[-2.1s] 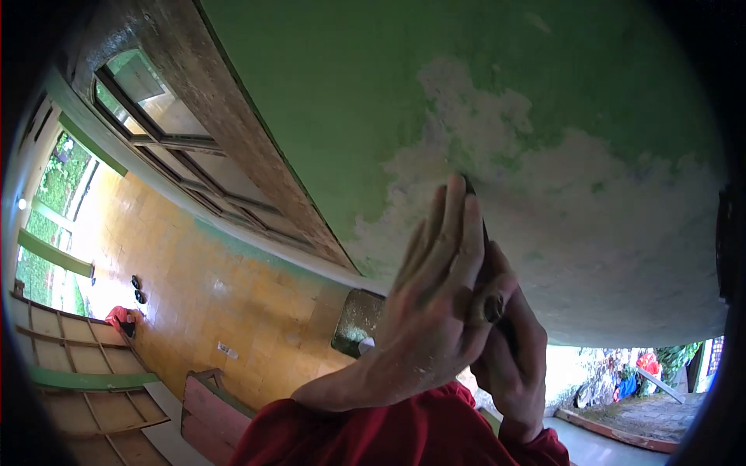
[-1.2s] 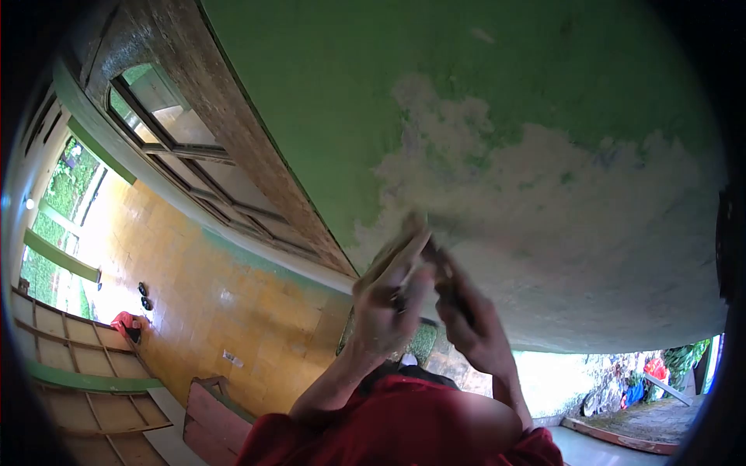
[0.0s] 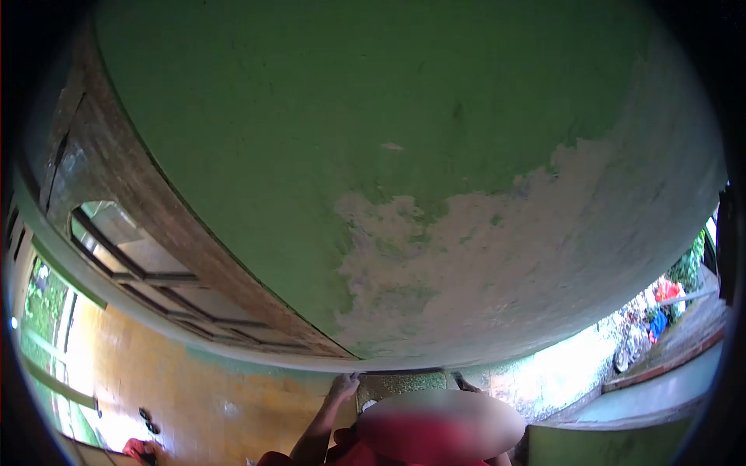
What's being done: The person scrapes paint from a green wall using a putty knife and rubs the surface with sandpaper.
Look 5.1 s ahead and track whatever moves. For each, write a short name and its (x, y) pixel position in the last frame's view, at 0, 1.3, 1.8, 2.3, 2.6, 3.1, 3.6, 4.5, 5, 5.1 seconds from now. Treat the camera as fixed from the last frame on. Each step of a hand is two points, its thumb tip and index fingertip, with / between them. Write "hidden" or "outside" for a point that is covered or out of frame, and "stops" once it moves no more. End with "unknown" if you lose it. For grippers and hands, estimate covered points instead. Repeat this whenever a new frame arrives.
metal putty knife: (464, 383) (409, 294) (415, 296) (419, 286) (419, 294) (417, 297) (426, 294) (428, 291) (437, 289) (435, 293)
rolled piece of sandpaper: hidden (347, 350) (355, 371) (356, 360) (358, 366) (364, 372) (369, 360) (375, 359) (387, 360) (387, 362)
left hand: (357, 377)/(353, 384) (373, 366)/(401, 331) (384, 381)/(405, 326) (386, 371)/(410, 330) (386, 380)/(412, 333) (392, 381)/(411, 328) (400, 366)/(425, 335) (406, 370)/(427, 331) (414, 375)/(433, 331) (417, 371)/(434, 328)
right hand: (460, 394)/(459, 386) (412, 292)/(441, 240) (414, 288)/(434, 236) (421, 278)/(431, 228) (419, 283)/(432, 233) (423, 285)/(433, 235) (431, 283)/(442, 233) (444, 282)/(449, 230) (444, 283)/(450, 228) (449, 279)/(454, 224)

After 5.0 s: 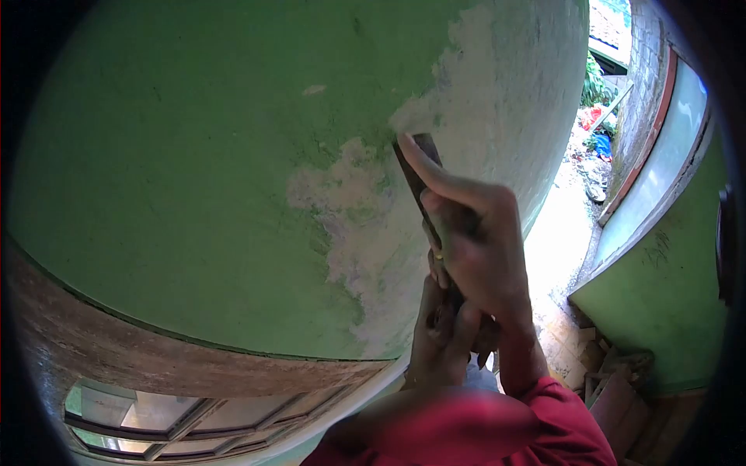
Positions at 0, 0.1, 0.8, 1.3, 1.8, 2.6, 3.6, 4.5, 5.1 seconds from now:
metal putty knife: (431, 221) (433, 226) (438, 204) (434, 219) (428, 205) (425, 211) (439, 194) (441, 203) (437, 179)
rolled piece of sandpaper: (439, 323) (440, 325) (444, 310) (443, 317) (435, 309) (428, 308) (448, 296) (451, 302) (447, 285)
left hand: (476, 312)/(454, 266) (475, 307)/(452, 264) (477, 291)/(474, 263) (476, 296)/(467, 263) (463, 290)/(455, 260) (459, 289)/(454, 261) (474, 274)/(474, 248) (493, 259)/(477, 224) (478, 269)/(460, 230)
right hand: (435, 209)/(403, 156) (436, 201)/(405, 148) (437, 189)/(409, 135) (435, 199)/(404, 146) (425, 191)/(401, 136) (424, 187)/(400, 127) (431, 164)/(407, 110) (441, 168)/(414, 110) (431, 158)/(406, 103)

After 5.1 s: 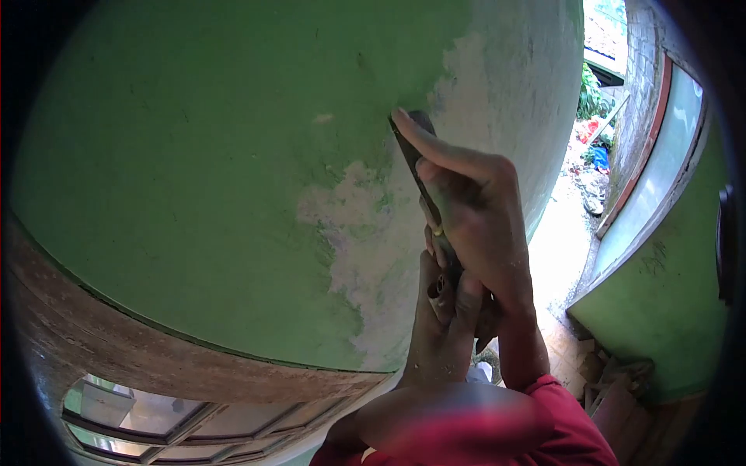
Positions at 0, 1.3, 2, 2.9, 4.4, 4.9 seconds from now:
metal putty knife: (430, 198) (427, 176) (446, 330) (460, 181) (463, 165) (503, 260)
rolled piece of sandpaper: (439, 295) (425, 271) hidden (492, 235) (513, 191) (477, 277)
left hand: (467, 279)/(453, 245) (458, 257)/(463, 251) (442, 373)/(444, 365) (469, 201)/(436, 147) (471, 191)/(420, 137) (455, 232)/(439, 228)
right hand: (425, 179)/(402, 129) (421, 157)/(400, 107) (442, 365)/(435, 357) (506, 209)/(455, 182) (517, 181)/(456, 171) (537, 245)/(496, 245)

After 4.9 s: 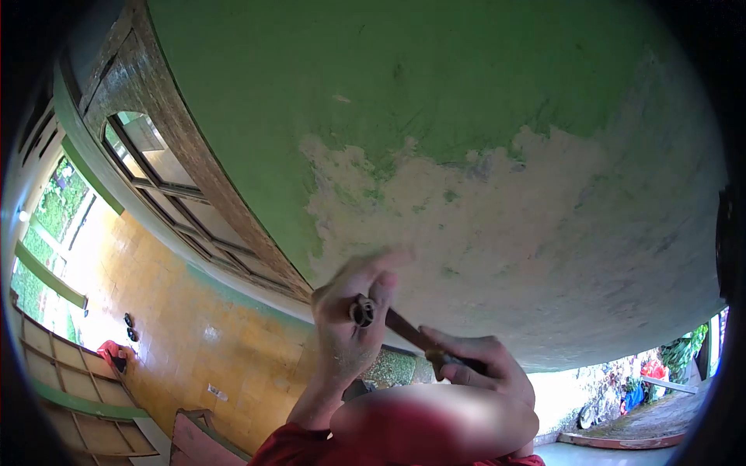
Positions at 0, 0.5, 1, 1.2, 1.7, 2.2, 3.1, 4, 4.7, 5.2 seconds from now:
metal putty knife: (417, 338) (516, 328) (490, 253) (484, 256) (476, 256) (475, 247) (503, 248) (517, 264) (513, 264) (511, 259)
rolled piece of sandpaper: (361, 311) (331, 312) (429, 229) (419, 225) (409, 217) (412, 201) (438, 200) (501, 290) (491, 294) (491, 289)
left hand: (388, 270)/(391, 257) (377, 299)/(371, 319) (477, 218)/(478, 245) (469, 195)/(475, 236) (462, 176)/(473, 211) (475, 170)/(459, 223) (499, 182)/(486, 233) (499, 253)/(514, 183) (494, 237)/(520, 200) (496, 232)/(520, 185)
right hand: (449, 367)/(432, 325) (524, 374)/(512, 327) (487, 317)/(515, 254) (484, 339)/(511, 251) (474, 328)/(492, 248) (461, 327)/(498, 247) (497, 324)/(518, 246) (521, 341)/(525, 262) (507, 329)/(524, 255) (507, 322)/(511, 249)

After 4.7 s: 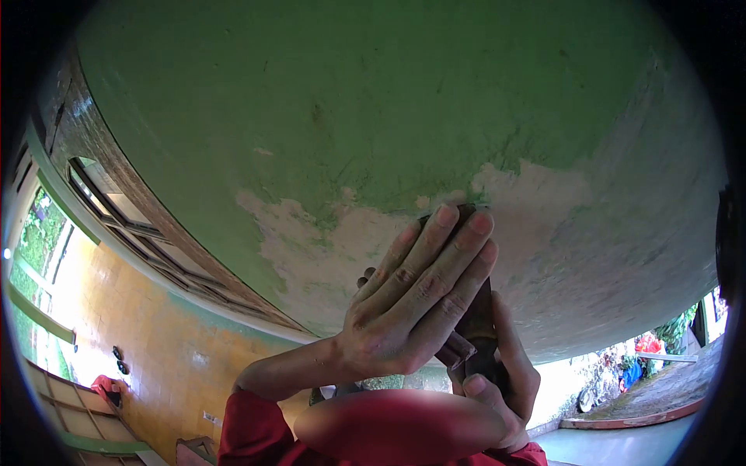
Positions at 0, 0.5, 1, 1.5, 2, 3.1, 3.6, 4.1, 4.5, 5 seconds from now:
metal putty knife: (478, 309) (474, 306) (472, 295) (488, 299) (509, 294) (504, 312) (410, 289) (401, 300) (378, 284) (388, 306)
rolled piece of sandpaper: (452, 347) (450, 345) (453, 331) (442, 376) (467, 370) (445, 381) (361, 286) (349, 293) (320, 276) (379, 345)
left hand: (455, 282)/(483, 241) (455, 279)/(482, 226) (445, 278)/(478, 221) (453, 341)/(497, 269) (484, 342)/(528, 246) (455, 342)/(514, 275) (401, 264)/(425, 283) (381, 259)/(406, 283) (349, 252)/(382, 263) (372, 310)/(356, 244)
right hand: (475, 373)/(491, 292) (471, 374)/(477, 285) (463, 362)/(478, 275) (465, 361)/(498, 286) (487, 372)/(521, 277) (486, 374)/(517, 292) (411, 368)/(431, 284) (406, 374)/(424, 278) (395, 360)/(398, 270) (400, 356)/(401, 286)

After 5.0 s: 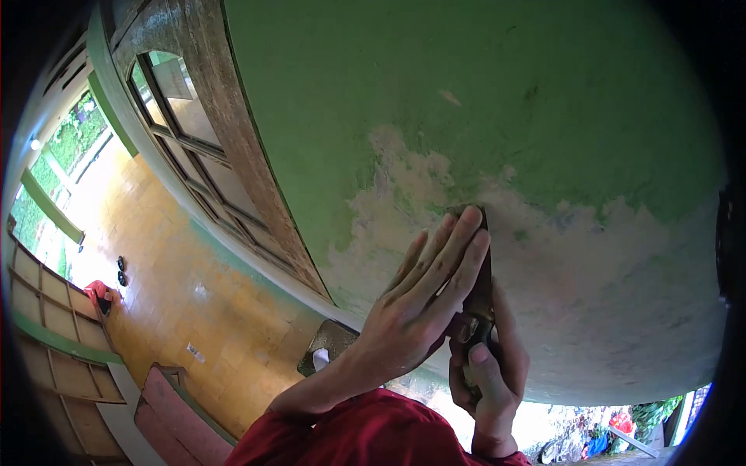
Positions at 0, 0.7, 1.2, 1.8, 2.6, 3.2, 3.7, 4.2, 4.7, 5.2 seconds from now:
metal putty knife: (480, 291) (463, 274) (465, 285) (470, 289) (469, 295) (459, 273) (455, 281) (450, 272) (451, 294) (452, 298)
rolled piece of sandpaper: (462, 327) (442, 307) (447, 319) (453, 321) (446, 313) (440, 306) (438, 311) (431, 300) (421, 326) (429, 327)
left hand: (457, 292)/(480, 223) (455, 263)/(462, 192) (462, 264)/(459, 192) (472, 272)/(464, 199) unknown
right hand: (483, 342)/(487, 277) (462, 339)/(474, 263) (469, 351)/(471, 269) (469, 355)/(477, 271) (463, 348)/(472, 271) (460, 346)/(477, 267) (452, 344)/(465, 275) (444, 332)/(459, 260) (446, 345)/(464, 281) (449, 346)/(461, 281)

